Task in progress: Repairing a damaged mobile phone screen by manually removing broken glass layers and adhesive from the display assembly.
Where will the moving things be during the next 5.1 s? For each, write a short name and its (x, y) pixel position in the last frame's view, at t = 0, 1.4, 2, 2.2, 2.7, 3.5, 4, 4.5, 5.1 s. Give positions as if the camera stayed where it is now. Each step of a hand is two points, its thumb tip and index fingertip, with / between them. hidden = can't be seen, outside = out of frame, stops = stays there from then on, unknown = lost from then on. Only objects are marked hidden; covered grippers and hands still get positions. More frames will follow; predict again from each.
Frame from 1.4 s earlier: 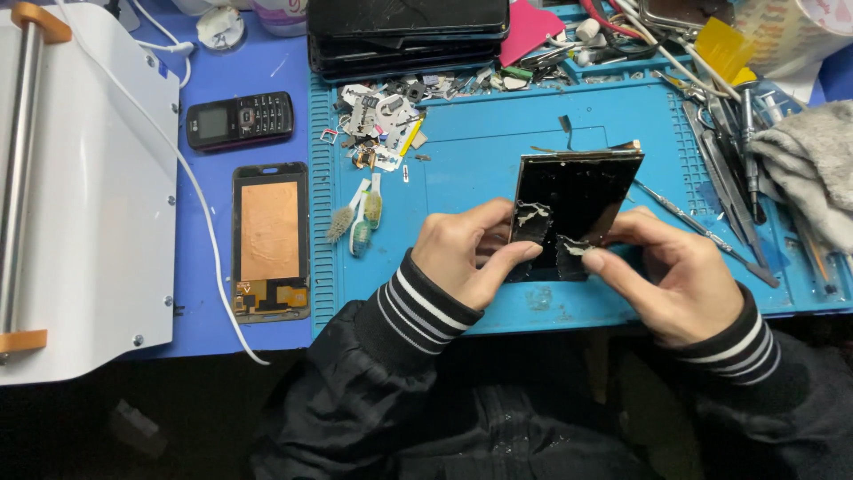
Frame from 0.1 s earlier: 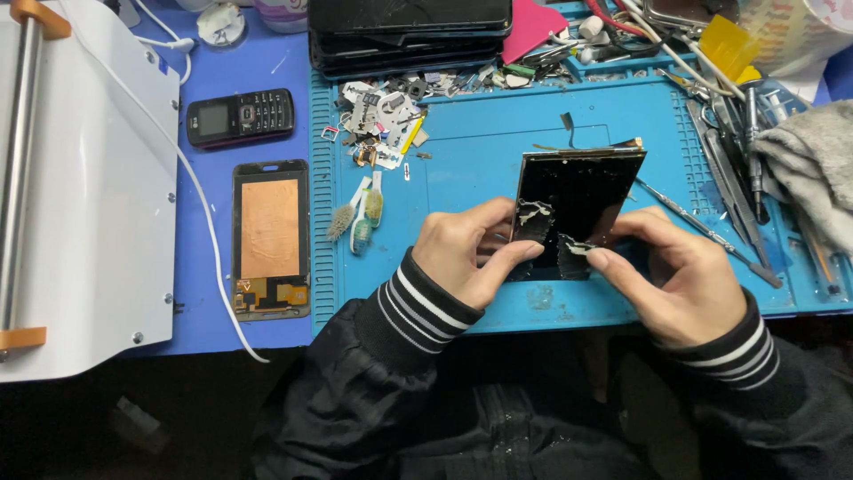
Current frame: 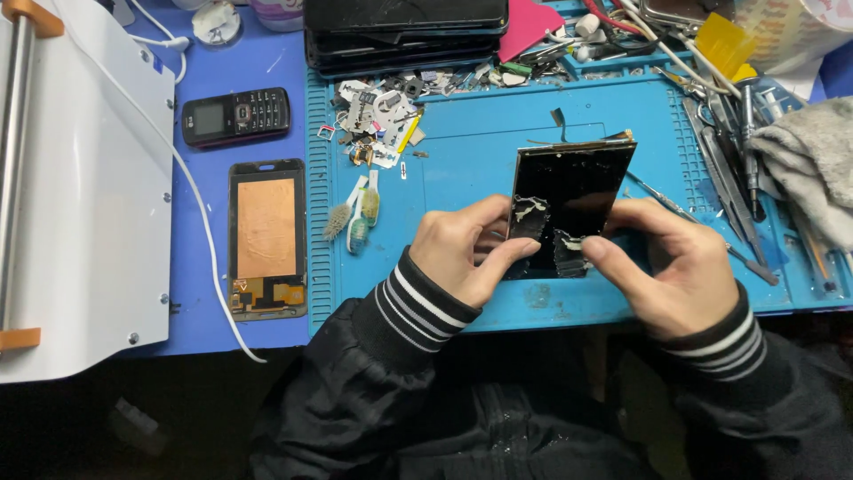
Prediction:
black phone display assembly: (566, 205) (561, 203) (562, 204) (569, 206) (568, 209) (566, 207) (569, 211) (570, 215) (563, 228)
left hand: (526, 246)/(526, 225) (526, 245)/(519, 232) (524, 246)/(519, 234) (525, 245)/(516, 240) (522, 244)/(518, 232) (525, 248)/(518, 240) (526, 252)/(523, 236) (527, 253)/(521, 241) (524, 260)/(518, 249)
right hand: (591, 253)/(590, 215) (565, 229)/(573, 215) (558, 232)/(563, 204) (555, 251)/(562, 216) (557, 252)/(562, 220) (576, 256)/(575, 212) (567, 269)/(561, 215) (575, 265)/(570, 228) (570, 267)/(570, 241)

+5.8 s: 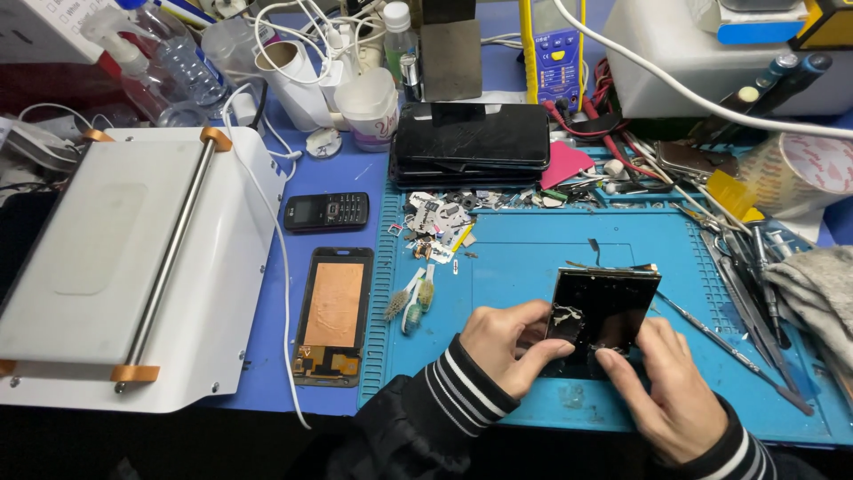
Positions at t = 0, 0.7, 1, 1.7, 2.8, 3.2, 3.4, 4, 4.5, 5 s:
left hand: (563, 346)/(555, 339) (563, 347)/(558, 341) (562, 345)/(553, 340) (562, 345)/(559, 335) (569, 348)/(568, 332) (570, 345)/(569, 328) (575, 347)/(571, 329) (579, 345)/(574, 329) (576, 346)/(576, 327) (578, 353)/(572, 338)
right hand: (605, 363)/(602, 326) (619, 354)/(607, 337) (603, 349)/(605, 325) (608, 361)/(601, 314) (612, 368)/(605, 317) (600, 348)/(603, 311) (616, 366)/(608, 331) (623, 362)/(613, 331) (616, 352)/(618, 297) (614, 352)/(616, 301)

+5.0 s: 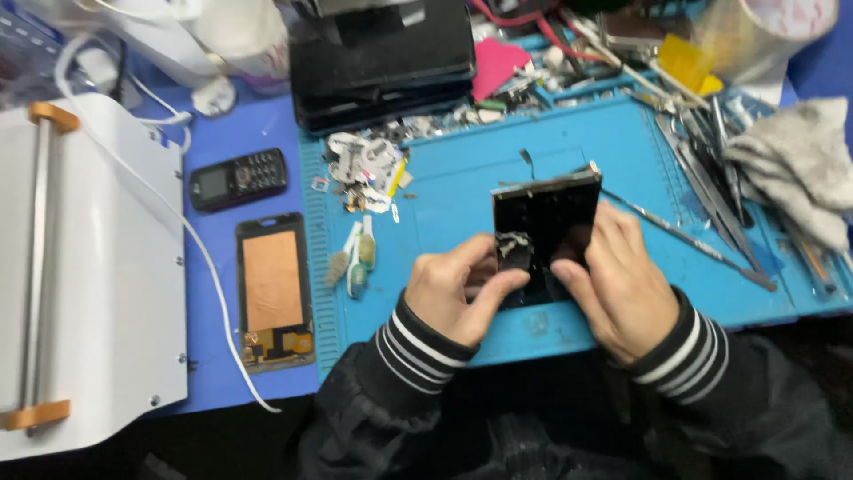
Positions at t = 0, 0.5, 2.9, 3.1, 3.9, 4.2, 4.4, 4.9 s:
left hand: (518, 280)/(510, 266) (508, 289)/(504, 279) outside outside outside (506, 306)/(475, 253) (514, 294)/(502, 277) (517, 297)/(503, 249)
right hand: (560, 270)/(556, 214) (560, 292)/(547, 230) (563, 278)/(551, 262) (563, 273)/(547, 253) (565, 284)/(559, 263) (564, 277)/(558, 260) (555, 271)/(561, 255) (563, 275)/(564, 244)

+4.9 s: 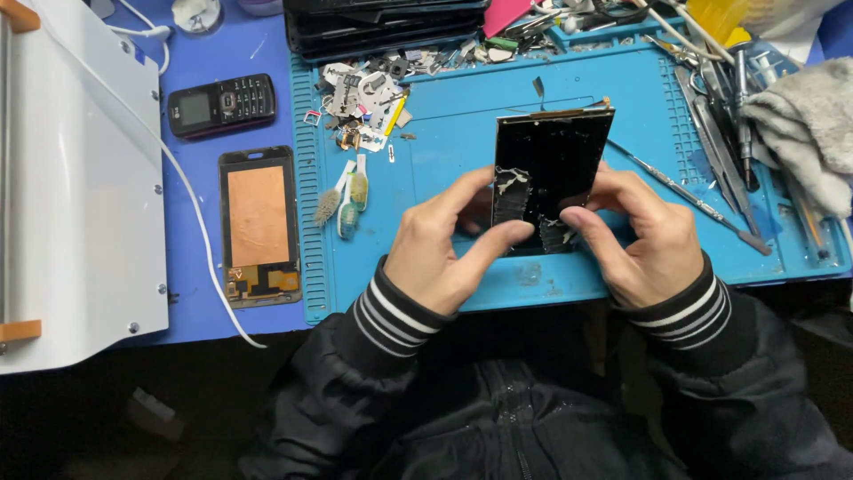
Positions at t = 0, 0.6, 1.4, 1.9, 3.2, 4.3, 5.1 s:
left hand: (523, 235)/(513, 185) (513, 214)/(495, 210) (512, 219)/(494, 211) stops
right hand: (570, 220)/(575, 187) (546, 226)/(553, 174) (550, 231)/(551, 191) (551, 235)/(551, 192) (540, 234)/(546, 199) (548, 231)/(546, 194) (554, 236)/(566, 224)

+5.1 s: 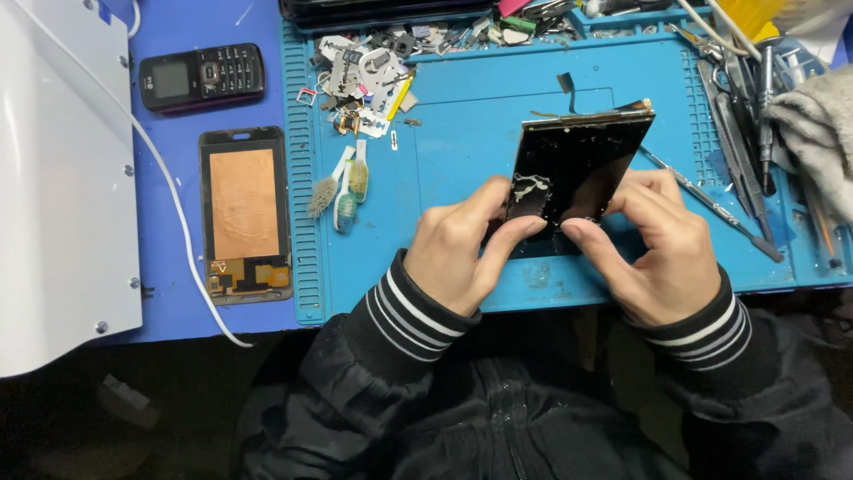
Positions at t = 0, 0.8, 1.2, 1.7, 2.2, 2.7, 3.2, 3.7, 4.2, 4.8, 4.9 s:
right hand: (573, 235)/(587, 223) (588, 239)/(590, 216) (582, 226)/(601, 225) (584, 228)/(598, 223) (590, 222)/(601, 231) (597, 231)/(597, 227) (624, 232)/(606, 216) (594, 221)/(608, 217) (606, 230)/(613, 227) (596, 225)/(606, 221) (590, 225)/(603, 219)

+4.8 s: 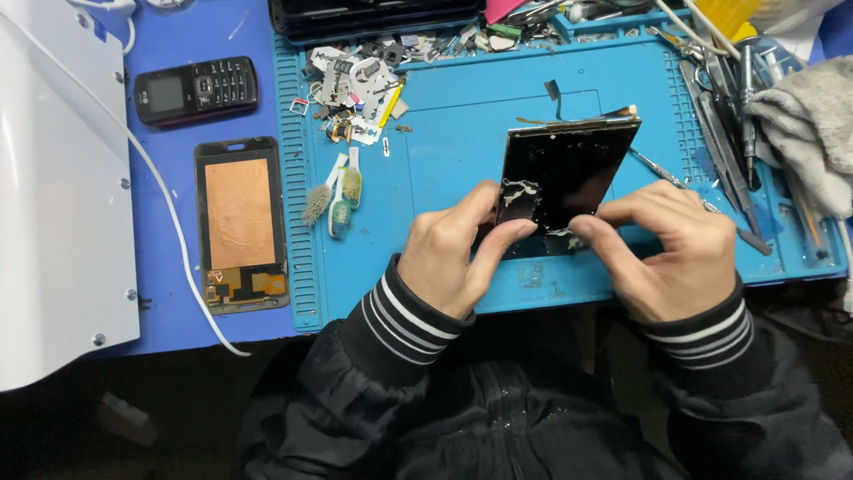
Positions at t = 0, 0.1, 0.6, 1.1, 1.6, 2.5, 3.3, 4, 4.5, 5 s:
right hand: (583, 228)/(592, 224) (577, 228)/(589, 221) (582, 231)/(592, 223) (596, 252)/(594, 216) (596, 247)/(591, 230) (585, 225)/(593, 224) (588, 251)/(589, 233) (589, 256)/(592, 230) (576, 253)/(584, 239) (563, 239)/(581, 229)

